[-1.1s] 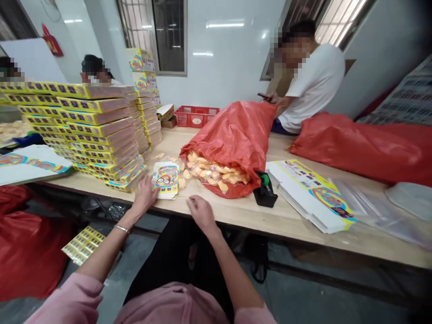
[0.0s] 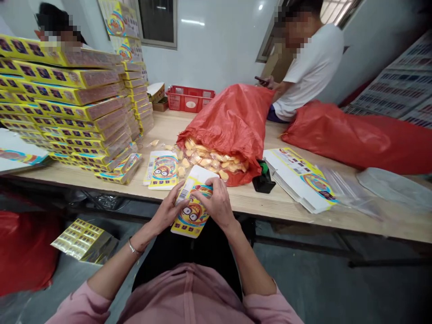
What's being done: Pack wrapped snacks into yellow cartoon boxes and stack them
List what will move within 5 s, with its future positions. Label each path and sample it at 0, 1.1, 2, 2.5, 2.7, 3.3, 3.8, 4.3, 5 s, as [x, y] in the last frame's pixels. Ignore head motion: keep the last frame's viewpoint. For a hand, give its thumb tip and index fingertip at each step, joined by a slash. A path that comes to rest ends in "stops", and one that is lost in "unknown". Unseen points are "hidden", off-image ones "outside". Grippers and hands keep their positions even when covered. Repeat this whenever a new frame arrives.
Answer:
yellow cartoon snack box: [193, 205] [211, 226] [208, 232] [210, 252] [211, 257] [211, 256] [210, 257] [212, 265] [210, 271]
left hand: [189, 199]/[185, 180] [206, 219]/[206, 215] [201, 213]/[196, 199] [203, 236]/[205, 225] [204, 232]/[204, 232] [209, 226]/[210, 227] [213, 230]/[216, 228] [211, 238]/[219, 233] [212, 249]/[213, 245]
right hand: [194, 189]/[203, 184] [222, 223]/[229, 212] [222, 227]/[234, 211] [224, 242]/[224, 232] [228, 239]/[226, 245] [230, 233]/[223, 230] [228, 232]/[222, 230] [231, 250]/[223, 241] [229, 260]/[223, 248]

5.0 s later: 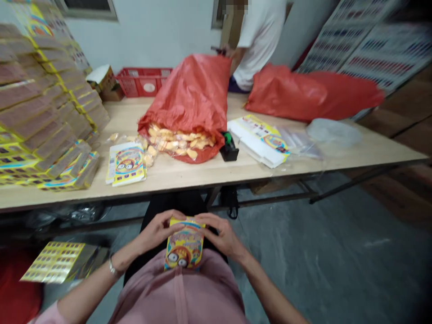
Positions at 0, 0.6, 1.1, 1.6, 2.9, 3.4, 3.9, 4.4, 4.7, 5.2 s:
yellow cartoon snack box: [185, 244] [175, 205] [178, 203] [184, 191] [176, 212] [152, 204] [169, 208] [177, 217] [178, 219] [175, 216]
clear-wrapped yellow snacks: hidden hidden hidden hidden hidden [183, 138] [195, 146] [175, 182] [185, 174] [186, 181]
left hand: [184, 224]/[186, 221] [166, 196]/[167, 191] [170, 193]/[171, 188] [180, 192]/[182, 185] [160, 216]/[174, 211] [144, 207]/[141, 193] [167, 197]/[168, 188] [175, 201]/[178, 188] [176, 205]/[180, 192] [173, 205]/[175, 192]
right hand: [200, 229]/[194, 221] [231, 141]/[234, 147] [234, 145]/[234, 151] [198, 186]/[198, 193] [185, 174]/[186, 173] [177, 150]/[175, 139] [197, 146]/[199, 142] [188, 192]/[179, 191] [193, 188]/[184, 187] [192, 183]/[192, 178]

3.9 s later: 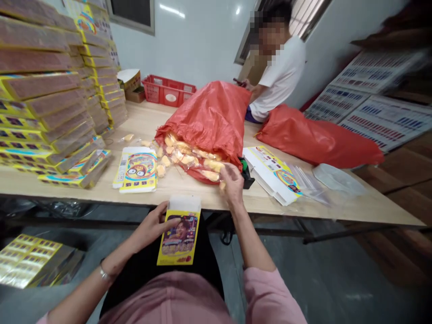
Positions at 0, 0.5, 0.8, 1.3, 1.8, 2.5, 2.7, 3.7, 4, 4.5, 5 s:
yellow cartoon snack box: [180, 234] [186, 247] [187, 249] [184, 245] [183, 248] [184, 244] [183, 234] [182, 170] [181, 171] [186, 172] [187, 172]
clear-wrapped yellow snacks: [217, 169] [193, 206] [205, 199] [206, 208] [193, 223] hidden hidden hidden hidden hidden hidden
clear-wrapped yellow snacks: hidden hidden hidden hidden hidden hidden hidden [209, 159] [209, 160] [191, 153] [185, 152]
left hand: [180, 220]/[180, 209] [188, 228]/[190, 211] [189, 232]/[191, 215] [185, 231]/[186, 215] [185, 242]/[187, 221] [189, 234]/[189, 217] [190, 221]/[188, 206] [182, 167]/[176, 156] [180, 167]/[177, 155] [187, 169]/[184, 156] [186, 170]/[184, 157]
right hand: [220, 170]/[221, 166] [205, 221]/[196, 218] [211, 217]/[202, 214] [213, 212]/[213, 206] [198, 220]/[197, 218] [183, 211]/[184, 199] [193, 208]/[190, 199] [213, 157]/[207, 155] [213, 157]/[208, 156] [198, 148]/[197, 145] [195, 152]/[189, 154]

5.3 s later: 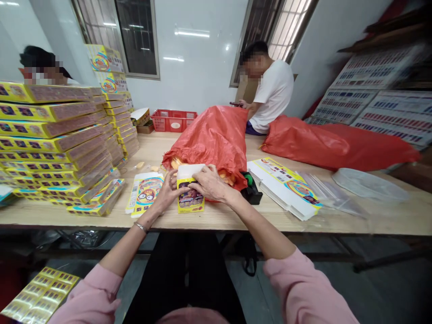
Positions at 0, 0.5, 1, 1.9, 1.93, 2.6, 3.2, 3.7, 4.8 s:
yellow cartoon snack box: [191, 193] [193, 195] [194, 197] [195, 198] [196, 198] [196, 202] stops
left hand: [189, 189]/[181, 173] [182, 185]/[182, 183] [185, 182]/[187, 174] [193, 177]/[194, 180] [193, 178]/[194, 180] [193, 194]/[196, 186] [195, 192]/[195, 185] [196, 193]/[195, 188] [195, 197]/[201, 189]
right hand: [189, 185]/[192, 184] [203, 185]/[202, 179] [205, 183]/[203, 177] [206, 180]/[203, 178] [206, 180]/[203, 178] [208, 197]/[201, 190] [254, 185]/[255, 190] [257, 198]/[261, 205] [198, 190]/[197, 207]

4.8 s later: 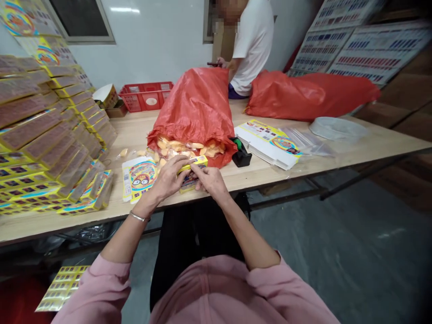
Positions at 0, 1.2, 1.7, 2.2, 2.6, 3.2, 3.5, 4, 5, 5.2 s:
yellow cartoon snack box: [141, 178] [141, 178] [142, 182] [155, 188] [191, 183] [203, 165] [201, 170] [200, 166] [196, 173] [197, 170]
right hand: [190, 163]/[193, 179] [191, 201]/[194, 205] [151, 189]/[160, 187] [173, 194]/[177, 195] [190, 172]/[199, 164] [198, 156]/[200, 145] [209, 157]/[215, 142] [208, 162]/[217, 145] [208, 150]/[206, 152] [208, 148]/[207, 146]

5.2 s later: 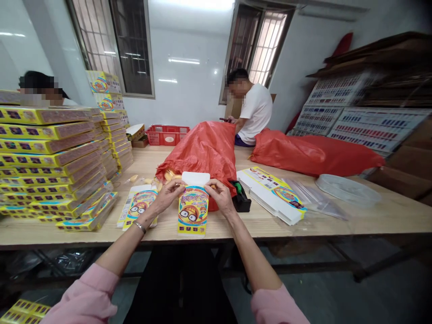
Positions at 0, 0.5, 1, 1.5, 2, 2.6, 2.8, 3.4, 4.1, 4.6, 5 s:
yellow cartoon snack box: [193, 206] [194, 201] [197, 199] [200, 202] [199, 204] [201, 205] [198, 212] [197, 207] [198, 198] [196, 192] [197, 190]
left hand: [185, 187]/[186, 186] [187, 183]/[187, 172] [191, 179]/[192, 177] [192, 180]/[194, 178] [194, 192]/[199, 182] [196, 190]/[197, 175] [196, 192]/[197, 181] [198, 182]/[199, 183] [198, 181]/[198, 177] [194, 180]/[195, 177] [194, 180]/[197, 172]
right hand: [206, 187]/[206, 185] [206, 182]/[205, 177] [208, 175]/[205, 179] [205, 180]/[204, 179] [211, 189]/[207, 185] [211, 186]/[209, 187] [212, 189]/[210, 190] [212, 187]/[209, 188] [206, 183]/[203, 178] [204, 181]/[199, 177] [208, 179]/[201, 175]

